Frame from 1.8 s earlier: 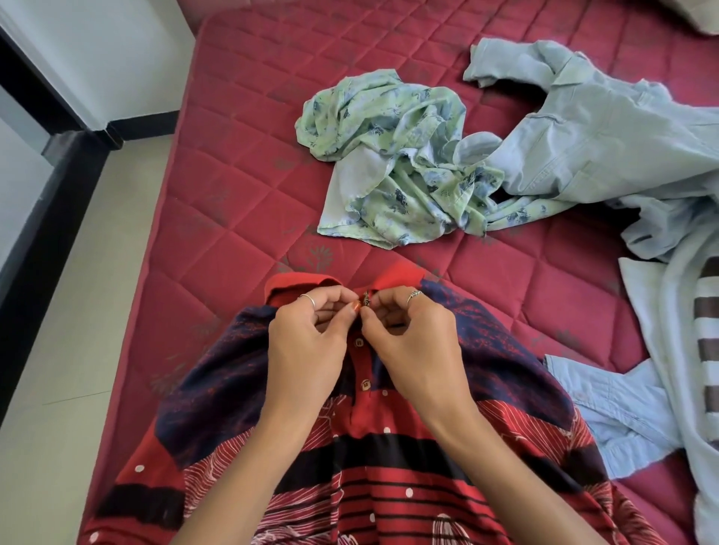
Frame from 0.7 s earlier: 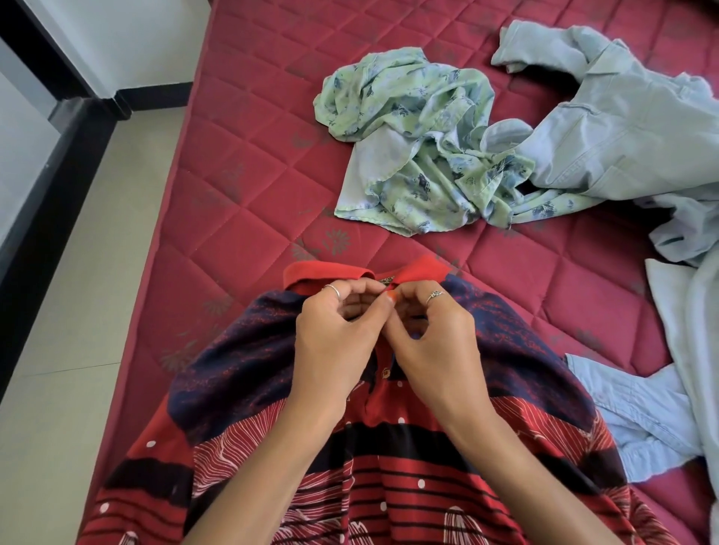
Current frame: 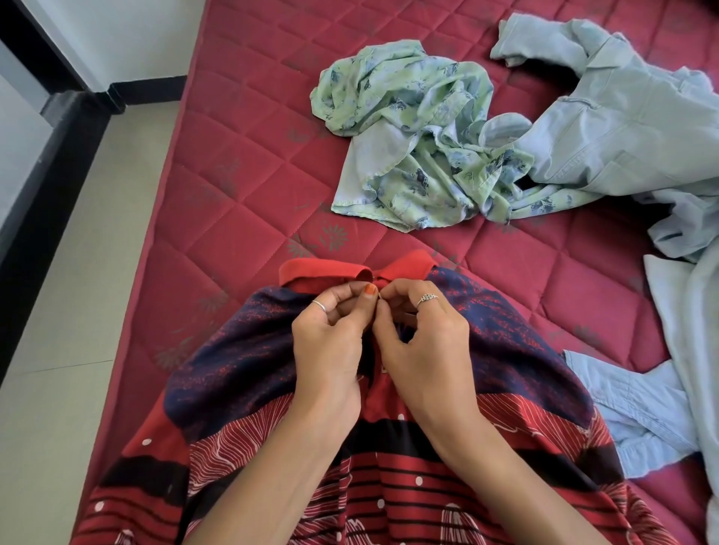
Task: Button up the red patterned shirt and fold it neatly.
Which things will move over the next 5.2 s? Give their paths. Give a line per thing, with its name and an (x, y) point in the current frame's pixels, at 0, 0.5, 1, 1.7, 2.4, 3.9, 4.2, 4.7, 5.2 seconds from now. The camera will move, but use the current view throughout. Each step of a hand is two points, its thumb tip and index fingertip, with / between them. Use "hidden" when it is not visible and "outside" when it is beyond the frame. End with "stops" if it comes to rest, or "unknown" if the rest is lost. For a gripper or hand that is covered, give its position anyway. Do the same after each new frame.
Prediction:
red patterned long-sleeved shirt: (384, 453) (391, 455) (388, 465) (374, 490) hidden hidden hidden hidden hidden
left hand: (376, 293)/(376, 288) (384, 296)/(388, 291) (357, 295)/(361, 287) (169, 309)/(166, 332) unknown
right hand: (378, 301)/(378, 294) (395, 296)/(386, 303) (408, 304)/(412, 308) (493, 367)/(515, 364) unknown

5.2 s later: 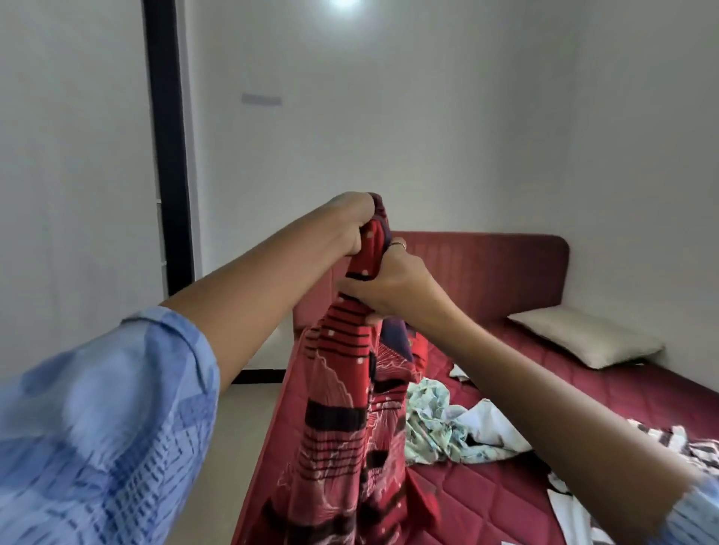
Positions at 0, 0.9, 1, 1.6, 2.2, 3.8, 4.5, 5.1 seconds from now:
red patterned long-sleeved shirt: (354, 399) (371, 378) (372, 379) (423, 245) (377, 400) outside outside outside
left hand: (365, 221)/(377, 218) (217, 147)/(225, 141) (227, 139)/(234, 146) outside (230, 219)/(234, 224) (262, 499)/(240, 530) outside outside
right hand: (344, 278)/(373, 260) (580, 176)/(572, 160) (608, 163)/(596, 146) outside (588, 278)/(576, 265) outside outside (355, 540)/(367, 534)

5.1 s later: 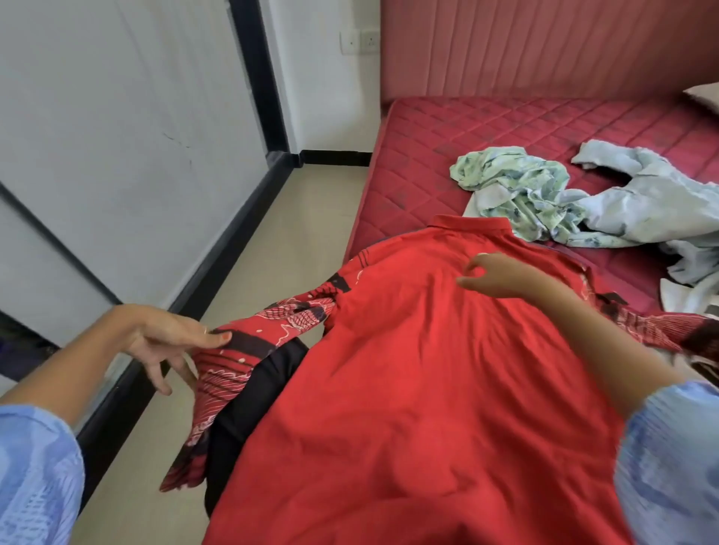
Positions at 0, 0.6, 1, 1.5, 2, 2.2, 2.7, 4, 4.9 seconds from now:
red patterned long-sleeved shirt: (438, 376) (429, 375) (413, 354) (438, 326) (455, 327) (455, 324) (447, 319) (392, 357) hidden
left hand: (226, 354)/(227, 360) (94, 243)/(95, 226) (155, 207)/(163, 190) (251, 278)/(244, 300) (332, 299)/(334, 309) (325, 291)/(329, 294) (239, 229)/(258, 233) (352, 201)/(352, 213) unknown
right hand: (454, 280)/(464, 279) (361, 304)/(370, 298) (325, 280)/(341, 259) (319, 303)/(330, 283) (354, 293)/(341, 286) (354, 292)/(342, 288) (352, 291)/(344, 286) (331, 196)/(323, 196) unknown

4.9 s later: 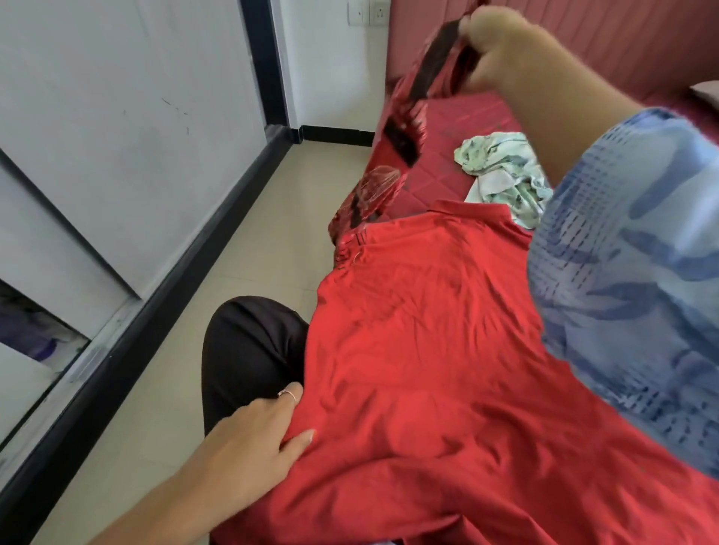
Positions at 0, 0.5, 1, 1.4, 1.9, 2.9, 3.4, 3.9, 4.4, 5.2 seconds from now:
red patterned long-sleeved shirt: hidden hidden hidden (563, 405) (547, 386) (563, 396) (579, 411) (575, 430) (565, 383) (567, 388)

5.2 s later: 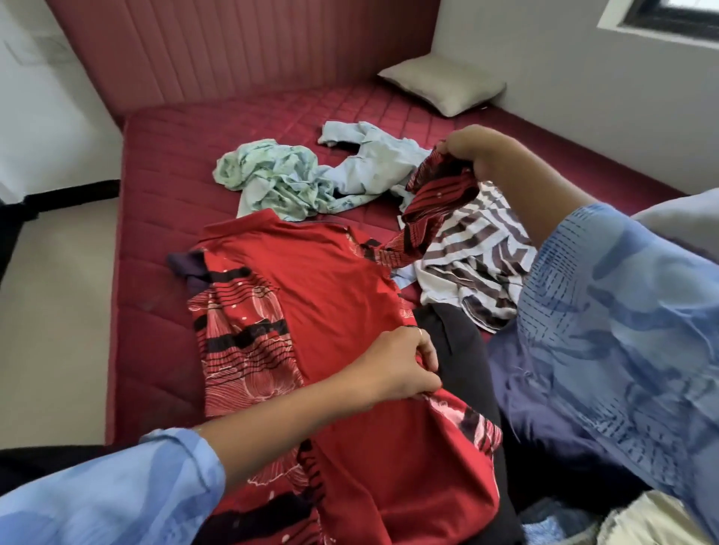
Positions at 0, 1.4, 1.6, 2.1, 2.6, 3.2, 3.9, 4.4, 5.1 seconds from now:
red patterned long-sleeved shirt: (337, 348) (253, 382) (270, 379) (254, 358) (263, 344) (256, 335) (259, 355) (255, 341) (266, 369)
left hand: (432, 377)/(434, 374) (309, 522)/(322, 467) outside (141, 162)/(160, 184) (109, 226)/(112, 224) outside/(20, 242) (28, 252)/(58, 223) (302, 406)/(314, 347) (280, 476)/(279, 472)
right hand: (438, 152)/(437, 151) (183, 128)/(188, 140) (187, 127)/(196, 141) (147, 156)/(160, 177) (237, 225)/(236, 230) (231, 239)/(228, 236) (218, 275)/(228, 285) (305, 360)/(291, 375) (292, 433)/(288, 428)

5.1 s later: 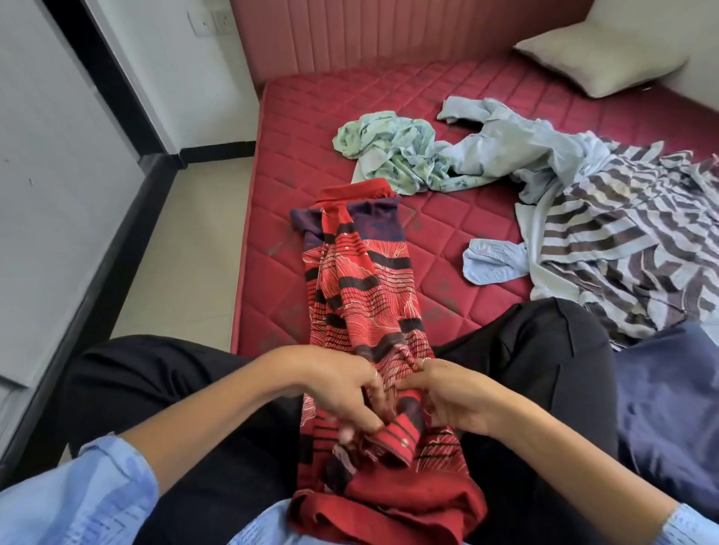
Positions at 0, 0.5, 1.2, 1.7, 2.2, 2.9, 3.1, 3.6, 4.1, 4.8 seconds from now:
red patterned long-sleeved shirt: (371, 326) (368, 337) (362, 310) (360, 284) (353, 269) (352, 262) (351, 251) (351, 252) (362, 208) outside
left hand: (380, 421)/(376, 418) (352, 442)/(331, 472) (343, 339)/(346, 356) (312, 294)/(342, 319) (346, 327)/(356, 325) (318, 280)/(338, 290) (304, 258)/(328, 271) (322, 269)/(325, 282) (331, 167)/(334, 191) (525, 180)/(497, 206)
right hand: (390, 389)/(387, 383) outside/(379, 451) (387, 424)/(372, 402) (365, 244)/(382, 246) (364, 378)/(359, 325) (350, 258)/(357, 259) (336, 209)/(336, 217) (339, 308)/(345, 265) (363, 220)/(373, 210) outside

